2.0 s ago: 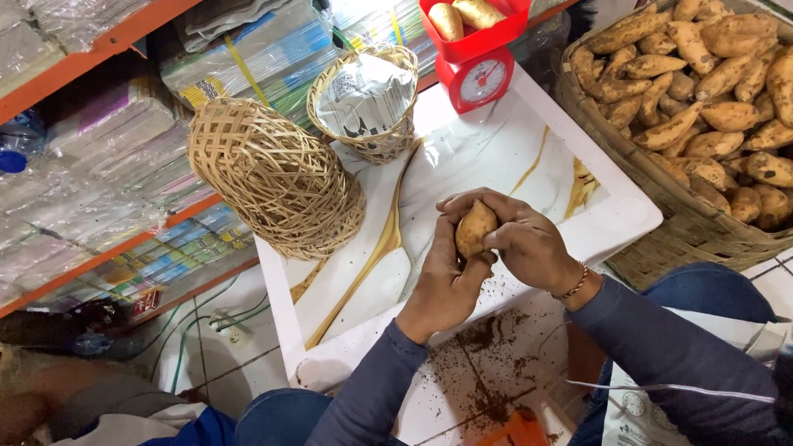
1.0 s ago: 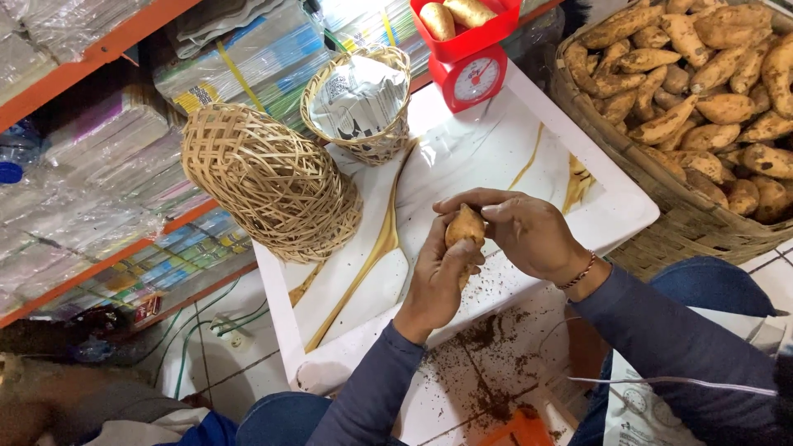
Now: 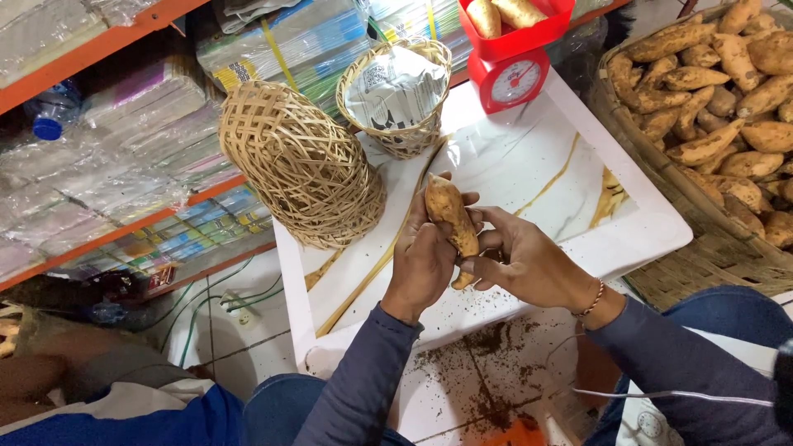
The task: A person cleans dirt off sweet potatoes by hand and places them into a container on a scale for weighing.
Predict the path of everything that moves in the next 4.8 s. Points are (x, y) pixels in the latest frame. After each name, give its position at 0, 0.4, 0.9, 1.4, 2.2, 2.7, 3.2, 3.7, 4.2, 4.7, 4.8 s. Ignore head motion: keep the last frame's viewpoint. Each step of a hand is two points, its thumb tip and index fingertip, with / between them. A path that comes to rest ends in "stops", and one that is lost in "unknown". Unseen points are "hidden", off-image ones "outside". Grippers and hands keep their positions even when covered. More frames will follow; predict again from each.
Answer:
curved sweet potato with a tapered tail: (454, 223) (453, 224) (454, 224) (453, 224) (486, 245) (495, 247) stops
left hand: (448, 232)/(449, 175) (441, 227)/(449, 174) (447, 236)/(449, 175) (449, 239)/(446, 176) (476, 253)/(485, 206) (485, 256)/(503, 233) (479, 246)/(499, 225) (482, 259)/(506, 227) (483, 257)/(506, 227) (487, 255)/(508, 223) (485, 262)/(509, 225)
right hand: (465, 265)/(462, 218) (465, 267)/(465, 218) (465, 268)/(464, 217) (464, 267)/(464, 215) (504, 209)/(476, 192) (497, 218)/(476, 186) (503, 211)/(482, 183) (506, 216)/(485, 185) stops

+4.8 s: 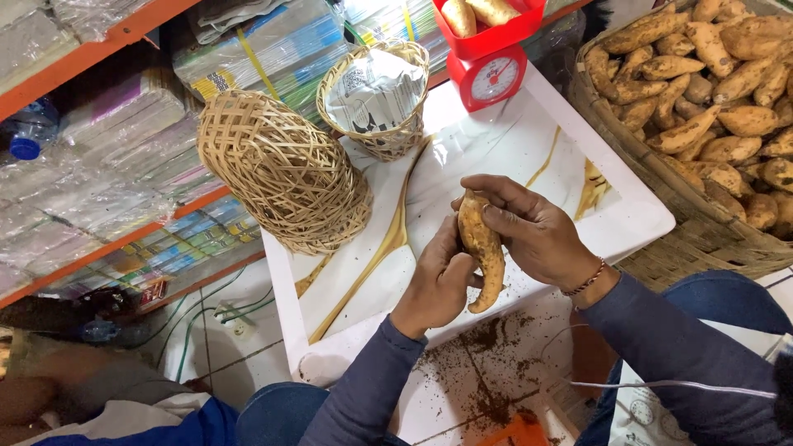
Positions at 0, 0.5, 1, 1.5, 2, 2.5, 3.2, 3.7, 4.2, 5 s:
curved sweet potato with a tapered tail: (483, 245) (480, 246) (492, 239) (495, 219) (489, 205) (489, 204) (502, 227) (482, 224) stops
left hand: (468, 260)/(491, 222) (467, 256)/(493, 237) (469, 251)/(495, 206) (467, 227)/(498, 236) (474, 234)/(494, 227) (477, 236)/(496, 231) (493, 255)/(494, 227) (487, 256)/(492, 238) (489, 253)/(490, 221) (487, 253)/(487, 211)
right hand: (490, 209)/(469, 180) (482, 216)/(464, 183) (509, 193)/(484, 166) (520, 181)/(502, 149) (498, 240)/(472, 169) (499, 225)/(467, 179) (537, 169)/(490, 202) (502, 232)/(465, 184) (504, 241)/(465, 190) (503, 236)/(473, 200)

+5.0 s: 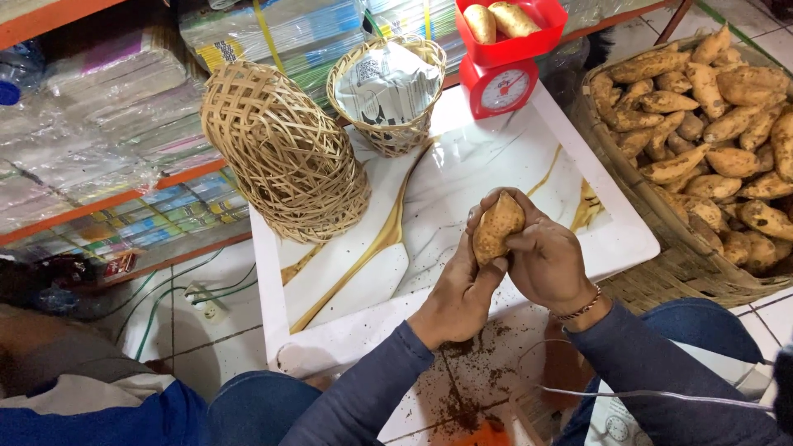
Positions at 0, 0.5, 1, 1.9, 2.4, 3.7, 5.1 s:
curved sweet potato with a tapered tail: (496, 230) (482, 239) (482, 250) (483, 253) (481, 253) (487, 254) (481, 249)
left hand: (503, 256)/(502, 214) (491, 250)/(501, 243) (475, 253)/(488, 247) (474, 262)/(489, 244) (479, 251)/(493, 242) (473, 249)/(493, 247) (471, 246)/(486, 225)
right hand: (514, 241)/(487, 202) (493, 216)/(464, 197) (487, 223)/(459, 208) (489, 219)/(461, 207) (491, 220)/(461, 205) (496, 216)/(469, 202) (499, 246)/(463, 192)

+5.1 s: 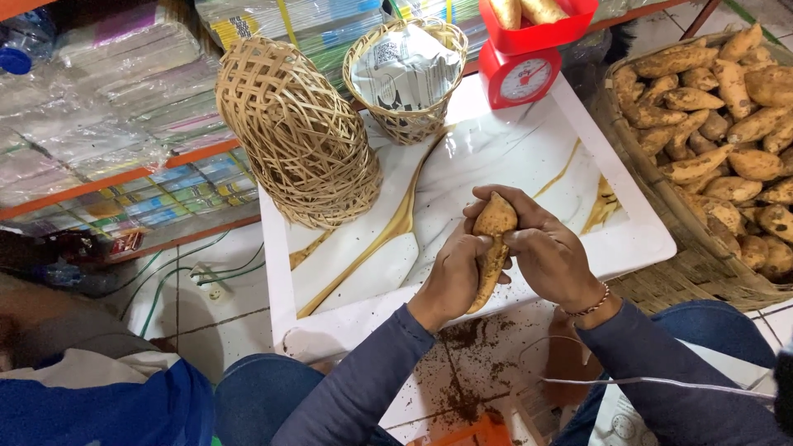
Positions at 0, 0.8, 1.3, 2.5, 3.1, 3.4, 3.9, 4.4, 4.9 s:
curved sweet potato with a tapered tail: (493, 243) (512, 237) (531, 241) (509, 238) (507, 240) (503, 244) (505, 244) (504, 244) (514, 247)
left hand: (482, 240)/(498, 219) (499, 233)/(514, 208) (506, 236)/(538, 248) (492, 230)/(517, 233) (491, 236)/(520, 238) (492, 246)/(516, 242) (497, 258)/(517, 245) (497, 258)/(518, 248) (503, 257)/(526, 223)
right hand: (513, 240)/(478, 184) (514, 227)/(505, 165) (587, 168)/(542, 201) (539, 180)/(511, 188) (510, 202)/(500, 184) (503, 208)/(494, 193) (505, 207)/(495, 194) (505, 208)/(493, 196) (532, 191)/(502, 206)

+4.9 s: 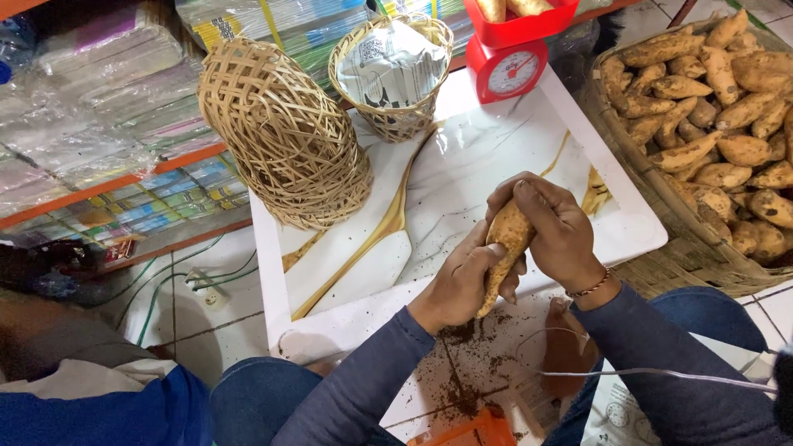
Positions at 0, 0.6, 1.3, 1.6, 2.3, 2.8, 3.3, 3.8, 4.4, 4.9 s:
left hand: (497, 251)/(519, 217) (496, 248)/(524, 235) (494, 255)/(521, 242) (499, 253)/(525, 243) (501, 257)/(524, 245) (503, 254)/(525, 246) (504, 258)/(527, 247) (496, 261)/(524, 239) (503, 262)/(530, 244) (500, 264)/(529, 243)

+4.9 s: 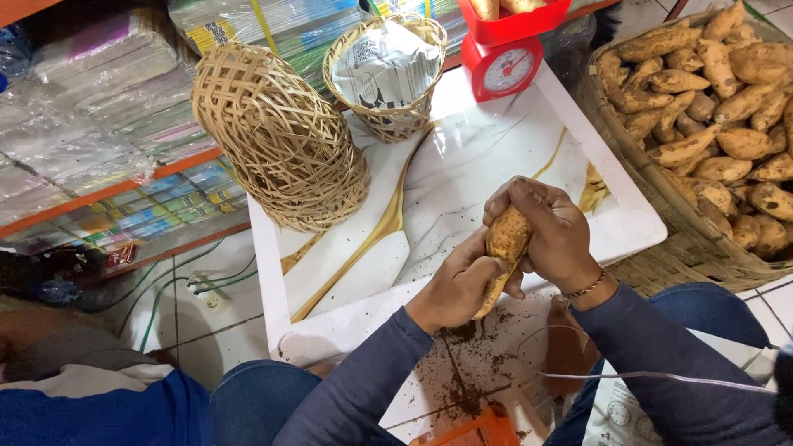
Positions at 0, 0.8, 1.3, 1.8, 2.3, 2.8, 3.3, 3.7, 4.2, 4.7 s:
left hand: (496, 264)/(525, 242) (497, 260)/(524, 244) (498, 260)/(525, 238) (495, 261)/(524, 243) (496, 264)/(523, 247) (496, 258)/(524, 243) (496, 258)/(522, 243) (497, 253)/(522, 236) (499, 251)/(507, 211) (495, 260)/(510, 214)
right hand: (518, 184)/(498, 210) (519, 184)/(498, 210) (518, 184)/(499, 211) (520, 184)/(499, 211) (521, 184)/(501, 212) (522, 184)/(502, 211) (529, 175)/(507, 204) stops

